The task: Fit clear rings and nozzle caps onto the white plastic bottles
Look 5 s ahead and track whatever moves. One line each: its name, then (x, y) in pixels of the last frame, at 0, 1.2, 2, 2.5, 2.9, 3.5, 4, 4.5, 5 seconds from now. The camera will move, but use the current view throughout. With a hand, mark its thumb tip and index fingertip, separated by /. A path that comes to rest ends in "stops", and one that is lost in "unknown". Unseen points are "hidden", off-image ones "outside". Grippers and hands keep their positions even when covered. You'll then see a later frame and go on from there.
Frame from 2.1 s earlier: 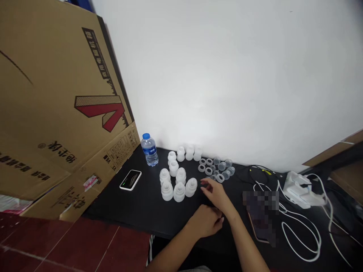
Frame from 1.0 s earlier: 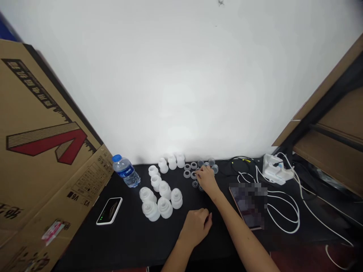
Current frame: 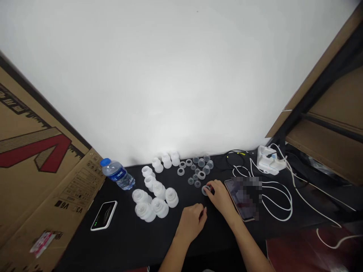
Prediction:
clear screw ring: (206, 190) (202, 190) (203, 190) (198, 194) (197, 194) (200, 198) stops
clear silicone nozzle: (197, 184) (195, 194) (191, 194) (195, 196) (195, 195) (201, 198) stops
left hand: (203, 209)/(203, 217) (196, 197)/(195, 197) (193, 196)/(194, 197) (200, 200)/(201, 198) (198, 198)/(200, 197) (203, 204)/(196, 194) (203, 202)/(198, 195) (204, 204)/(201, 195) (203, 202)/(197, 195)
right hand: (206, 188)/(206, 188) (202, 197)/(200, 198) (203, 194)/(205, 186) (200, 202)/(198, 188) (200, 199)/(198, 190) (203, 195)/(206, 206) (204, 194)/(207, 206) (206, 192)/(208, 204) (206, 193)/(209, 204)

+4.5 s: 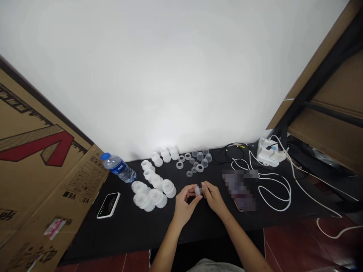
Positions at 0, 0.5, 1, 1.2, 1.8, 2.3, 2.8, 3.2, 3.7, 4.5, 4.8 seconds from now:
white plastic bottle: (174, 153) (174, 153) (174, 153) (174, 153) (174, 153) (174, 153) (174, 153) (184, 157) (210, 180) (202, 187) (202, 188)
clear screw ring: (197, 190) (195, 189) (196, 189) (198, 190) (198, 194) (196, 195) (196, 194) (195, 193) (195, 189) (189, 186) (189, 185)
clear silicone nozzle: (200, 190) (199, 189) (200, 188) (201, 189) (198, 193) (197, 195) (197, 193) (196, 192) (194, 189) (186, 187) (185, 186)
left hand: (200, 195)/(198, 186) (199, 193)/(194, 186) (200, 193)/(194, 186) (201, 194)/(196, 187) (199, 199)/(202, 190) (197, 197)/(201, 192) (198, 197)/(201, 191) (196, 195)/(200, 189) (195, 193)/(194, 186) (189, 188)/(189, 182) (189, 188)/(189, 182)
right hand: (202, 183)/(205, 194) (202, 184)/(206, 195) (203, 183)/(206, 194) (203, 182)/(206, 193) (200, 185)/(205, 195) (198, 175)/(200, 184) (178, 158)/(175, 148) (183, 157)/(183, 155) (203, 182)/(210, 171) (203, 190)/(200, 183) (201, 191)/(200, 182)

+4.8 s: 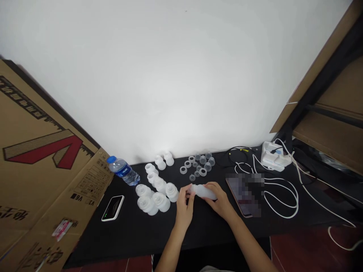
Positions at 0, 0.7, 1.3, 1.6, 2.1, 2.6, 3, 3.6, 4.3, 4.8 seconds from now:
clear silicone nozzle: (188, 190) (189, 190) (190, 189) (188, 190) (187, 196) (192, 195) (192, 196) (193, 197) hidden hidden
left hand: (192, 192)/(192, 185) (193, 191)/(192, 185) (193, 192)/(192, 185) (191, 191)/(191, 189) (190, 190)/(191, 197) (199, 197)/(196, 188) stops
right hand: (204, 196)/(203, 186) (205, 196)/(204, 187) (204, 196)/(206, 186) (204, 198)/(207, 189) (203, 199)/(203, 188) (212, 188)/(211, 173) (215, 186)/(209, 180) (213, 186)/(211, 181) (214, 185)/(209, 183) (214, 185)/(211, 184)

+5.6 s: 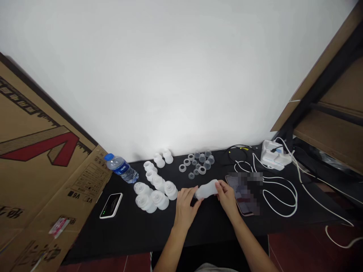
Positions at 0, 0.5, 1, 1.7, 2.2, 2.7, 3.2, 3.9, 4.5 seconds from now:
left hand: (201, 197)/(199, 187) (204, 200)/(201, 190) (203, 199)/(200, 187) (203, 199)/(201, 187) (202, 199)/(200, 190) (202, 199)/(201, 188) (197, 197)/(195, 184) (197, 196)/(199, 197) (194, 193)/(198, 197)

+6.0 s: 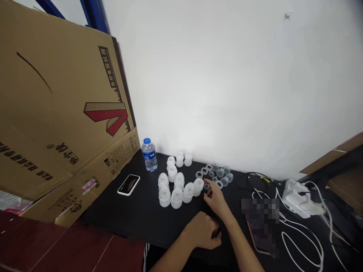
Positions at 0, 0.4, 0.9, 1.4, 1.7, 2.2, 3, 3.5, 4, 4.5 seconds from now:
clear dome cap: (225, 181) (226, 180) (221, 171) (202, 180) (200, 183) stops
clear screw ring: (219, 184) (219, 184) (219, 184) (219, 184) (219, 184) (219, 184) (219, 184) (220, 186) (221, 189) (223, 191)
clear silicone nozzle: (212, 184) (212, 184) (212, 184) hidden hidden hidden hidden hidden (212, 184) (222, 184)
left hand: (220, 236)/(214, 237) (214, 213)/(214, 221) (212, 211)/(212, 218) (211, 213)/(215, 214) (210, 215)/(213, 217) (210, 215)/(211, 220) (212, 214)/(211, 222) stops
right hand: (204, 192)/(203, 179) (225, 180)/(226, 175) (225, 171)/(224, 168) (201, 182)/(197, 174) (199, 192)/(199, 174) (196, 192)/(197, 176) (201, 165)/(197, 161) (213, 180)/(210, 173) (213, 181)/(212, 180) (227, 182)/(225, 184)

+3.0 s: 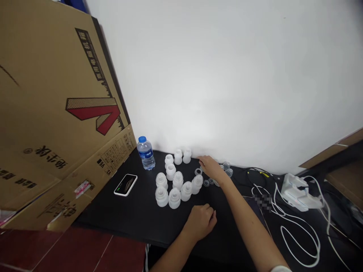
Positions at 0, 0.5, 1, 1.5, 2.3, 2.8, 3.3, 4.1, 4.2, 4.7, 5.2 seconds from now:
clear screw ring: (217, 182) (220, 184) (222, 186) (225, 188) (221, 203) (220, 203) (218, 206) (215, 204) (215, 204) (218, 206) (219, 209)
clear silicone nozzle: hidden hidden (214, 181) (225, 181) (213, 201) (214, 205) (217, 206) (217, 206) (218, 207) (221, 207) (223, 209)
left hand: (213, 212)/(211, 219) (213, 212)/(212, 221) (214, 212)/(212, 221) (214, 211)/(212, 220) (211, 204)/(213, 200) (212, 207)/(215, 202) (213, 209)/(217, 201) (215, 209)/(214, 202) (215, 208)/(213, 202) (217, 210)/(215, 203) (218, 213)/(217, 206)
right hand: (201, 162)/(196, 158) (213, 177)/(210, 171) (213, 178)/(212, 178) (228, 179)/(226, 182) (222, 200)/(221, 199) (220, 205)/(220, 203) (221, 208)/(219, 205) (220, 207)/(218, 208) (221, 206)/(218, 208) (224, 205)/(220, 206) (225, 204)/(222, 206)

